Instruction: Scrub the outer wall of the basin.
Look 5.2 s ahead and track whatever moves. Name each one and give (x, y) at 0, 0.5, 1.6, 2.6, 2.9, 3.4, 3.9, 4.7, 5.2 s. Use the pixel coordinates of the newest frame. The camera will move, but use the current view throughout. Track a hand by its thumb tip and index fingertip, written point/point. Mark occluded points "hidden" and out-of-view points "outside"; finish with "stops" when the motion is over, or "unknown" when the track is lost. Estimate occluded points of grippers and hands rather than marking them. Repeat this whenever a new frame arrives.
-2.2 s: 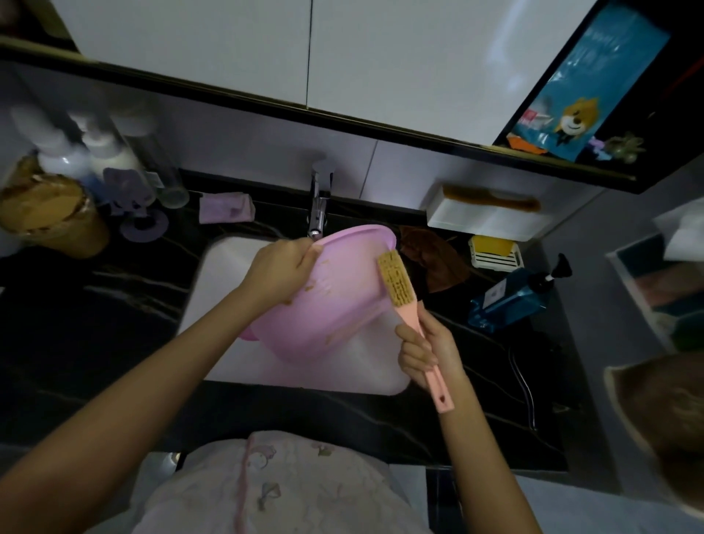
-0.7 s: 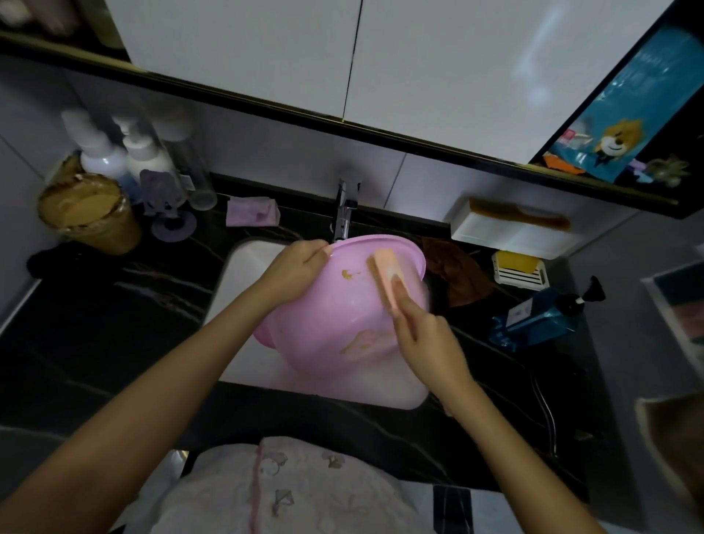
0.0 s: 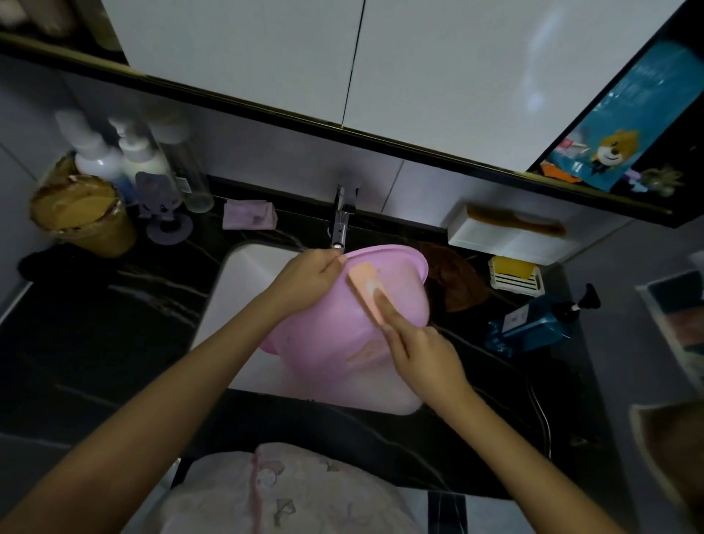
pink plastic basin: (343, 312) (345, 313) (346, 316) (357, 332) (363, 337) (345, 309) (342, 314) (334, 304) (339, 308)
peach scrub brush: (391, 322) (428, 305) (380, 327) (409, 322) (426, 325) (388, 327) (415, 315) (373, 325) (423, 325)
left hand: (342, 255)/(337, 275) (350, 254)/(342, 277) (349, 256)/(343, 281) (366, 279)/(356, 298) (376, 287)/(365, 305) (341, 271)/(346, 260) (317, 278)/(308, 299) (316, 259)/(313, 282) (316, 265)/(307, 288)
right hand: (385, 324)/(383, 285) (416, 292)/(419, 262) (372, 322)/(379, 282) (415, 285)/(399, 302) (429, 290)/(413, 310) (374, 314)/(398, 274) (406, 288)/(415, 266) (362, 328)/(366, 288) (415, 308)/(426, 281)

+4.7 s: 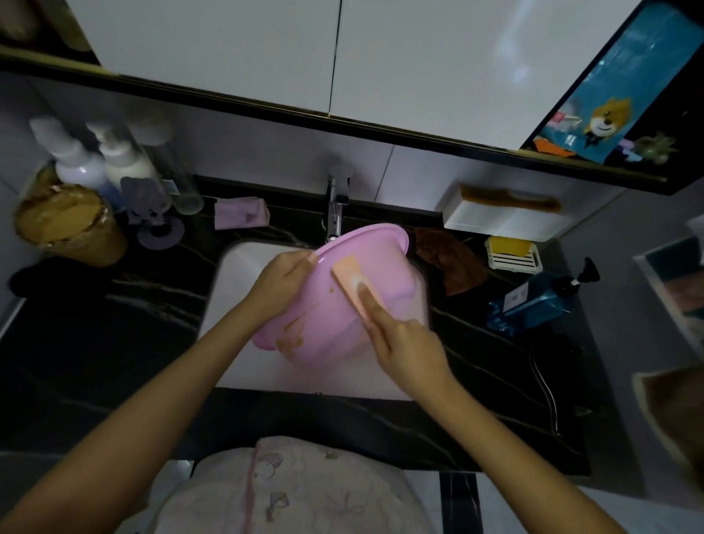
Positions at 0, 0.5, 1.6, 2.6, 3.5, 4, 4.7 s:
pink plastic basin: (334, 297) (340, 301) (351, 309) (347, 311) (346, 297) (333, 295) (333, 291)
peach scrub brush: (375, 315) (425, 311) (423, 320) (405, 308) (430, 299) (373, 318) (377, 297)
left hand: (313, 253)/(312, 277) (313, 260)/(306, 283) (335, 270)/(329, 295) (326, 270)/(319, 292) (330, 248)/(315, 275) (311, 240)/(295, 269) (317, 236)/(303, 268)
right hand: (365, 319)/(365, 278) (416, 295)/(425, 267) (412, 303)/(430, 276) (392, 289)/(402, 260) (418, 282)/(422, 253) (360, 318)/(362, 277) (368, 294)/(368, 256)

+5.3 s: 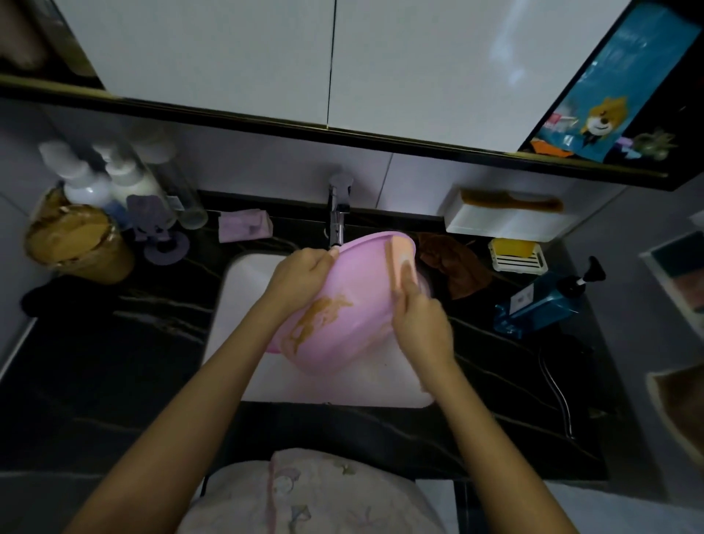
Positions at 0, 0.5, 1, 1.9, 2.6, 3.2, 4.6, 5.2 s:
peach scrub brush: (411, 303) (393, 308) (410, 307) (392, 303) (385, 298) (430, 295) (409, 318) (404, 328)
left hand: (333, 247)/(319, 278) (285, 279)/(290, 298) (315, 258)/(310, 286) (317, 252)/(306, 281) (320, 250)/(305, 281) (316, 250)/(304, 283) (314, 258)/(301, 292) (305, 252)/(289, 284)
right hand: (400, 287)/(409, 255) (385, 301)/(391, 261) (403, 302)/(397, 270) (385, 304)/(380, 265) (377, 297)/(372, 258) (418, 280)/(415, 252) (404, 314)/(404, 280) (403, 301)/(407, 290)

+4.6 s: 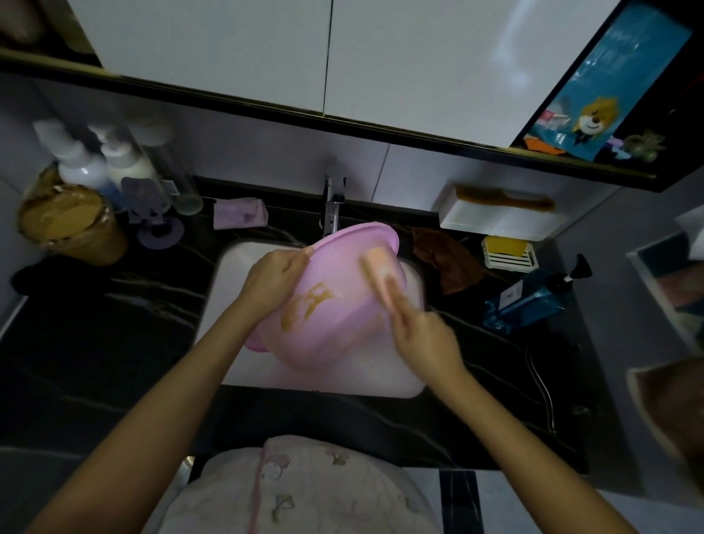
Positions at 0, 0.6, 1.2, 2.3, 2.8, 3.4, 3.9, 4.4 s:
peach scrub brush: (398, 307) (394, 318) (379, 307) (411, 279) (388, 296) (392, 288) (379, 313) (399, 292)
left hand: (306, 246)/(292, 278) (297, 239)/(281, 270) (273, 269)/(276, 284) (296, 252)/(298, 277) (300, 247)/(300, 276) (314, 248)/(312, 274) (300, 260)/(299, 288) (302, 259)/(300, 288)
right hand: (394, 304)/(395, 270) (393, 291)/(397, 281) (372, 300)/(382, 257) (394, 264)/(390, 243) (369, 276)/(371, 241) (382, 267)/(385, 238) (366, 296)/(368, 258) (382, 267)/(383, 245)

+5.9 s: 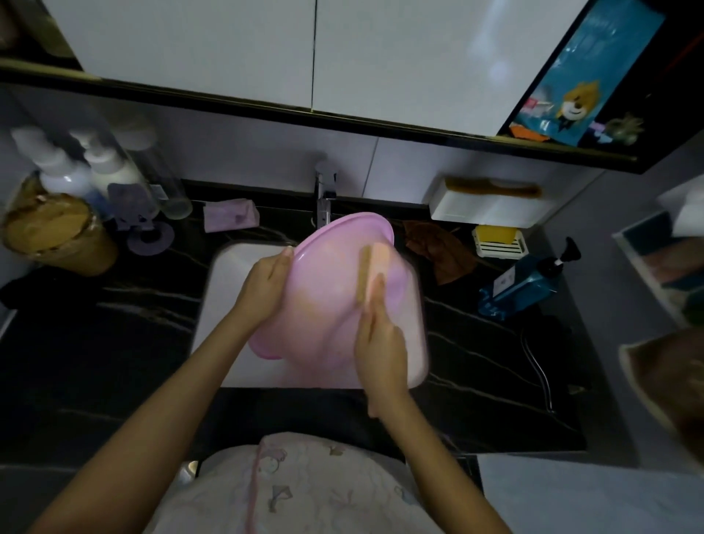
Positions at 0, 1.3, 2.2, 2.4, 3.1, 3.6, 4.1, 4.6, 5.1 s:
pink plastic basin: (328, 294) (305, 289) (313, 290) (311, 290) (315, 291) stops
peach scrub brush: (374, 315) (346, 339) (383, 338) (329, 312) (334, 317) (381, 301) (388, 337) (383, 342) (329, 338)
left hand: (288, 247)/(294, 279) (236, 268)/(235, 298) (241, 275)/(247, 307) (240, 275)/(247, 306) (243, 282)/(253, 310) (243, 285)/(253, 315) (246, 289)/(257, 318) stops
right hand: (367, 304)/(381, 270) (339, 325)/(362, 296) (372, 334)/(401, 307) (320, 316)/(341, 275) (319, 316)/(353, 281) (374, 300)/(399, 273) (378, 324)/(406, 303) (380, 314)/(392, 300) (322, 335)/(347, 295)

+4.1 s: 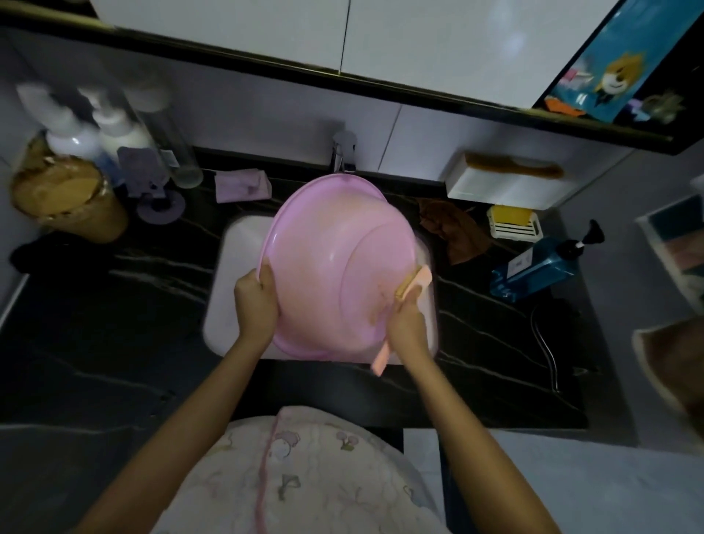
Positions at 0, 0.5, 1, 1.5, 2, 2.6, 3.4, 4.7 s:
peach scrub brush: (404, 314) (398, 319) (349, 312) (392, 345) (371, 324) (375, 357) (370, 346) (413, 285)
left hand: (263, 261)/(274, 290) (265, 264)/(275, 292) (262, 260)/(275, 289) (257, 261)/(268, 290) (259, 262)/(270, 291) (255, 264)/(265, 293) (257, 266)/(264, 295) (273, 272)/(275, 301)
right hand: (395, 300)/(422, 280) (398, 291)/(408, 277) (342, 309)/(367, 270) (382, 333)/(407, 302) (369, 315)/(390, 293) (366, 345)/(395, 317) (361, 335)/(399, 318) (404, 283)/(415, 243)

